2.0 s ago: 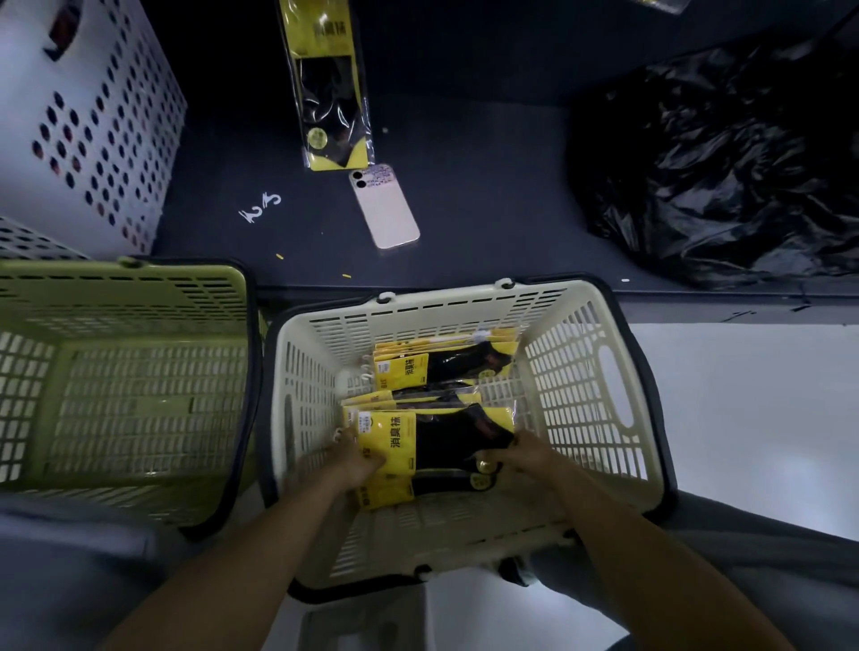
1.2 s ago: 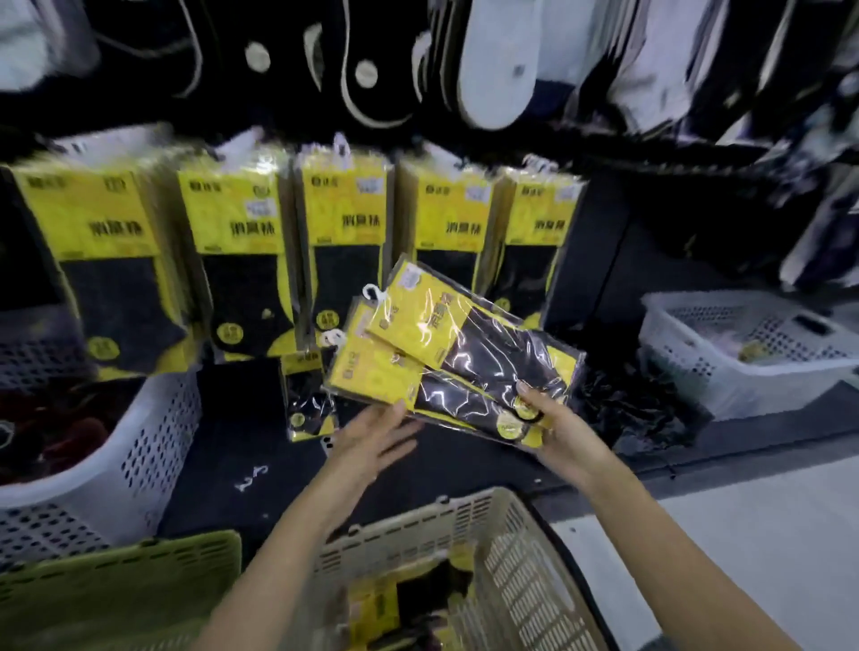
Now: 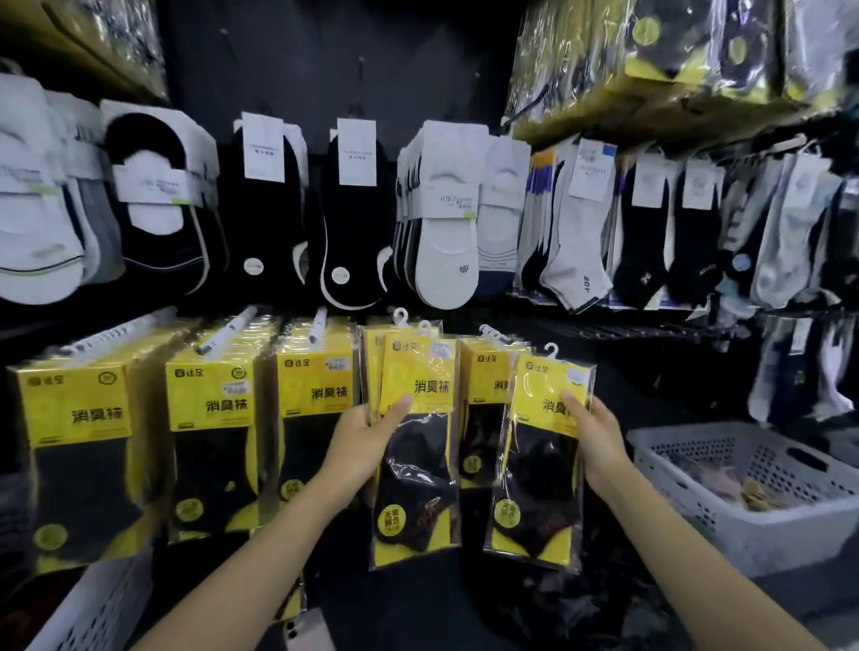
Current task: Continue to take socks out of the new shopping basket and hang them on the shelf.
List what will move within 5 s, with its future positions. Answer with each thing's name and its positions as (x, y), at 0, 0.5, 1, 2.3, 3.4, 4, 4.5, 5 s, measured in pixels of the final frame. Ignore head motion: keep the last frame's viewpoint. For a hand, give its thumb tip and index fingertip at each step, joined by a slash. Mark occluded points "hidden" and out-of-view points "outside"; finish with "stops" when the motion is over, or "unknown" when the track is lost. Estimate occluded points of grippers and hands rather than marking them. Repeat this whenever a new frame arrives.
black socks in yellow pack: (541, 459) (499, 429) (500, 410) hidden hidden hidden hidden hidden
black socks in yellow pack: (417, 450) (409, 417) (437, 445) (497, 414) hidden hidden hidden hidden
grey socks in yellow pack: (374, 376) (361, 352) (387, 363) (429, 424) (506, 430) (501, 404) stops
left hand: (409, 394)/(383, 430) (396, 363)/(370, 398) (430, 383)/(408, 416) (423, 375)/(396, 411) (496, 410)/(472, 393) outside outside outside
right hand: (561, 393)/(554, 395) (507, 375)/(506, 372) (494, 373)/(486, 381) (528, 379)/(541, 382) (519, 378)/(526, 385) outside outside outside

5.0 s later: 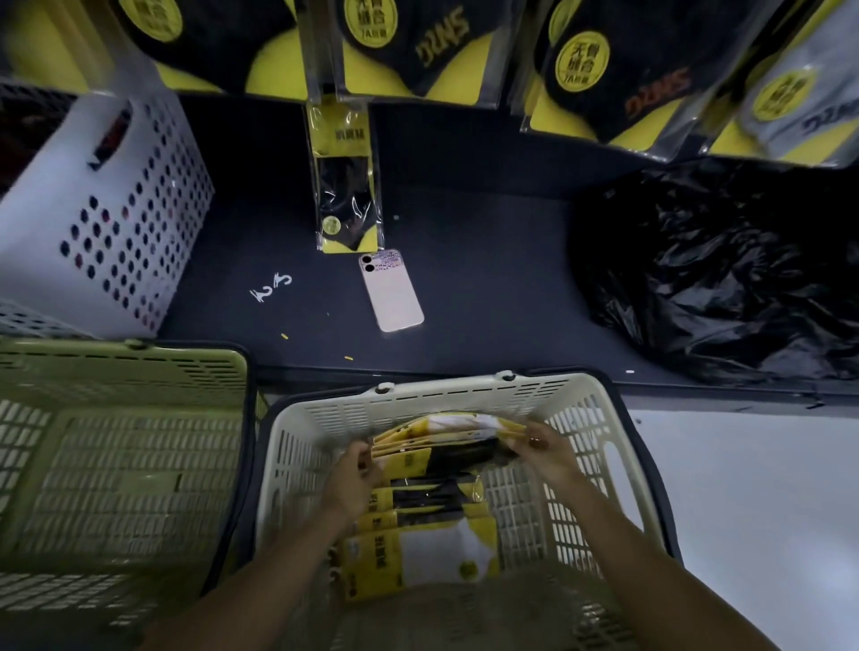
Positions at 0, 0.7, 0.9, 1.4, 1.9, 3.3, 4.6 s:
black socks in yellow pack: (440, 458) (470, 398) (444, 314) (740, 305) outside outside hidden
grey socks in yellow pack: hidden hidden hidden (466, 305) (572, 88) (661, 44) outside
white socks with green logo in yellow pack: hidden hidden hidden hidden hidden outside (725, 15)
left hand: (383, 459)/(378, 452) (302, 286)/(300, 288) (366, 260)/(373, 222) (814, 148)/outside unknown
right hand: (510, 445)/(517, 425) (602, 382)/(573, 352) (622, 332)/(573, 303) outside outside outside outside

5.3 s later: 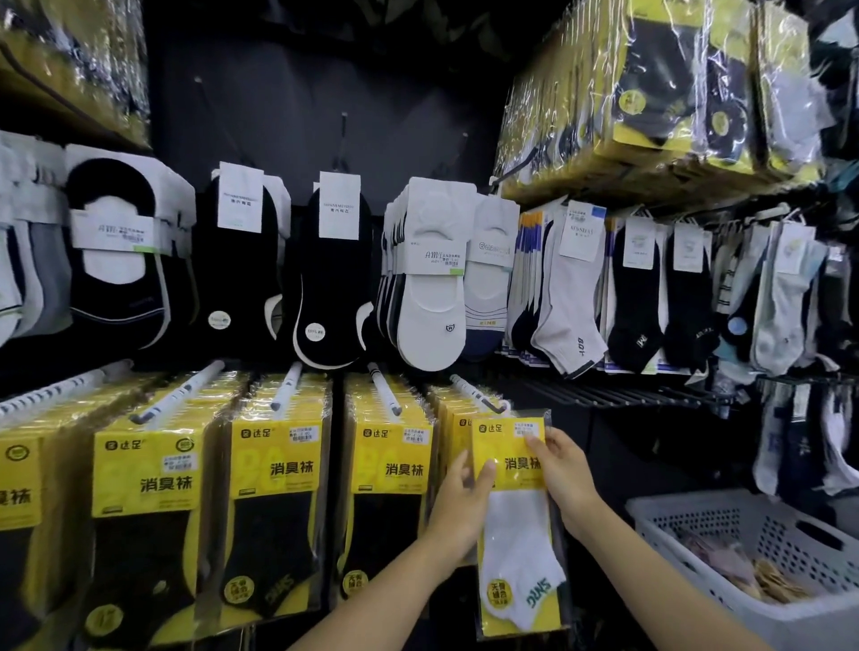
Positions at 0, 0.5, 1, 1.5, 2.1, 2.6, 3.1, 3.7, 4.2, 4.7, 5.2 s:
white socks with green logo in yellow pack: (517, 523) (488, 489) (491, 469) (491, 469) (491, 469) (491, 469) (491, 469) (491, 469) (491, 469) (491, 469) hidden
plain white socks in yellow pack: hidden hidden hidden outside outside outside outside outside outside (511, 524) (490, 496)
black socks with yellow logo in yellow pack: hidden hidden hidden outside outside outside outside outside outside (345, 547) (362, 552)
left hand: (495, 456)/(479, 441) (472, 492)/(453, 471) outside outside outside outside outside outside (337, 577)/(356, 577) (340, 458)/(334, 489) (356, 472)/(366, 478)
right hand: (526, 436)/(522, 433) (515, 459)/(529, 456) outside outside outside outside outside outside/(356, 628) (469, 569)/(464, 552) (526, 450)/(516, 452) (504, 450)/(506, 454)

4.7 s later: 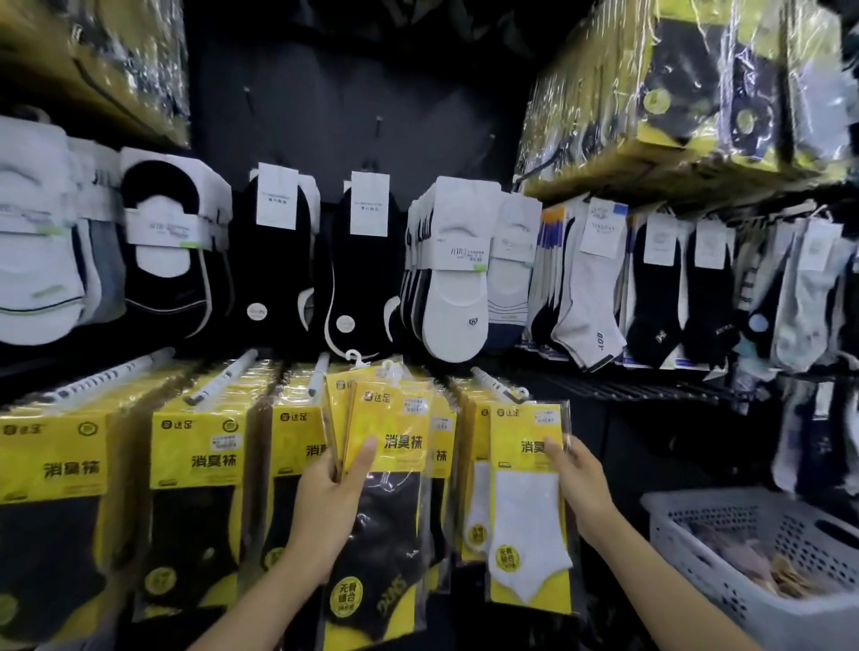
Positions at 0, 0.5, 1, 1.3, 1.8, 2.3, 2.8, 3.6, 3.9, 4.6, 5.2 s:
plain white socks in yellow pack: (530, 507) (510, 481) (498, 487) (488, 492) hidden hidden hidden hidden hidden hidden hidden
black socks with yellow logo in yellow pack: (383, 517) (399, 521) (482, 534) (541, 521) (515, 495) (478, 487) (478, 487) (478, 487) hidden hidden hidden
black socks in yellow pack: hidden hidden (468, 416) (438, 509) (435, 498) (492, 512) (550, 504) (528, 493) (491, 455) stops
black socks in yellow pack: hidden hidden (427, 423) (394, 415) (393, 412) (439, 420) (408, 458) (418, 461) (442, 469) (527, 508) (513, 531)
left hand: (373, 440)/(368, 467) (390, 452)/(397, 459) (453, 445)/(453, 448) (417, 427)/(419, 427) (419, 423)/(421, 419) (464, 433)/(461, 435) (399, 409)/(389, 451) (405, 404)/(403, 429) (431, 410)/(417, 453) (501, 442)/(489, 422) (502, 470)/(477, 442)
right hand: (544, 439)/(535, 440) (524, 438)/(525, 442) (510, 460)/(503, 447) (561, 448)/(551, 441) (527, 440)/(534, 439) (511, 437)/(502, 442) (553, 436)/(550, 437) (542, 431)/(538, 427) (543, 439)/(560, 442) (539, 433)/(536, 431) (524, 459)/(530, 453)

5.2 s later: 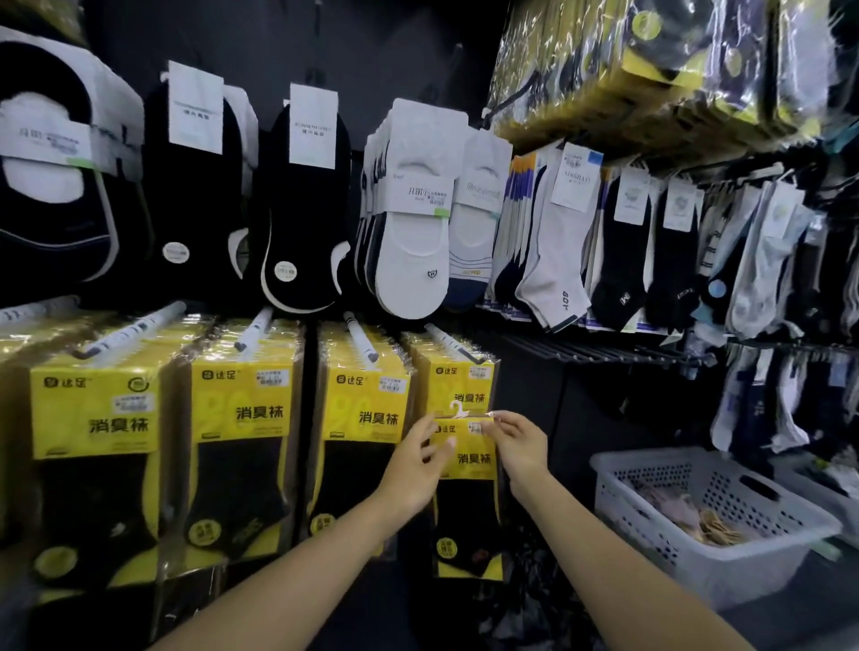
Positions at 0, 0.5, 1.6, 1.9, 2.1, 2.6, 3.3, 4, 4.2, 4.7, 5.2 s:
black socks in yellow pack: (467, 497) (461, 522) outside outside (360, 616) (487, 487) (455, 442) stops
black socks in hookless yellow pack: hidden hidden hidden hidden hidden hidden (186, 614) (186, 614) (186, 614) (179, 605) outside
left hand: (457, 435)/(433, 406) (467, 428)/(431, 393) (332, 544)/(345, 519) (330, 526)/(341, 503) (364, 494)/(371, 473) (469, 396)/(459, 386) (427, 454)/(412, 436) outside outside (172, 644)/outside outside
right hand: (482, 423)/(488, 416) (508, 427)/(506, 423) (369, 507)/(363, 512) (378, 486)/(371, 489) (411, 456)/(404, 456) (521, 409)/(517, 406) (487, 407)/(502, 404) outside outside/(243, 632) (182, 649)/(187, 640) outside

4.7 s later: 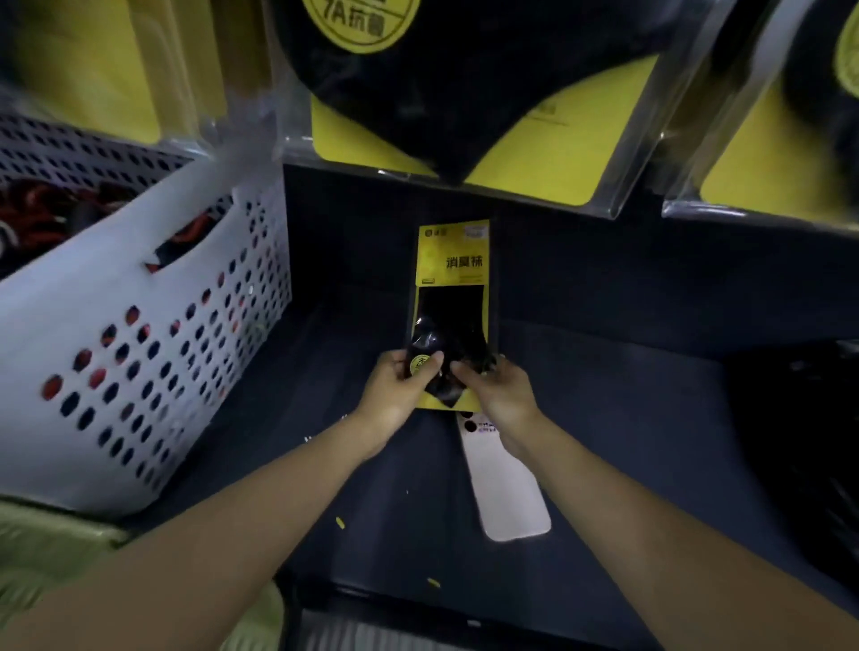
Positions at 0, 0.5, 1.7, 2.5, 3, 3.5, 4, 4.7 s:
black socks in hookless yellow pack: (451, 311) (280, 517) (129, 637) (157, 619) (209, 580) hidden hidden hidden
small white plastic hook: hidden hidden (372, 445) (378, 442) (520, 491) hidden hidden hidden
left hand: (441, 353)/(431, 357) (285, 424)/(300, 416) (177, 530)/(206, 498) (205, 520)/(225, 502) (293, 436)/(316, 435) unknown
right hand: (451, 363)/(457, 356) (418, 465)/(408, 465) (374, 464)/(377, 433) (374, 447)/(379, 435) (532, 471)/(526, 497) unknown

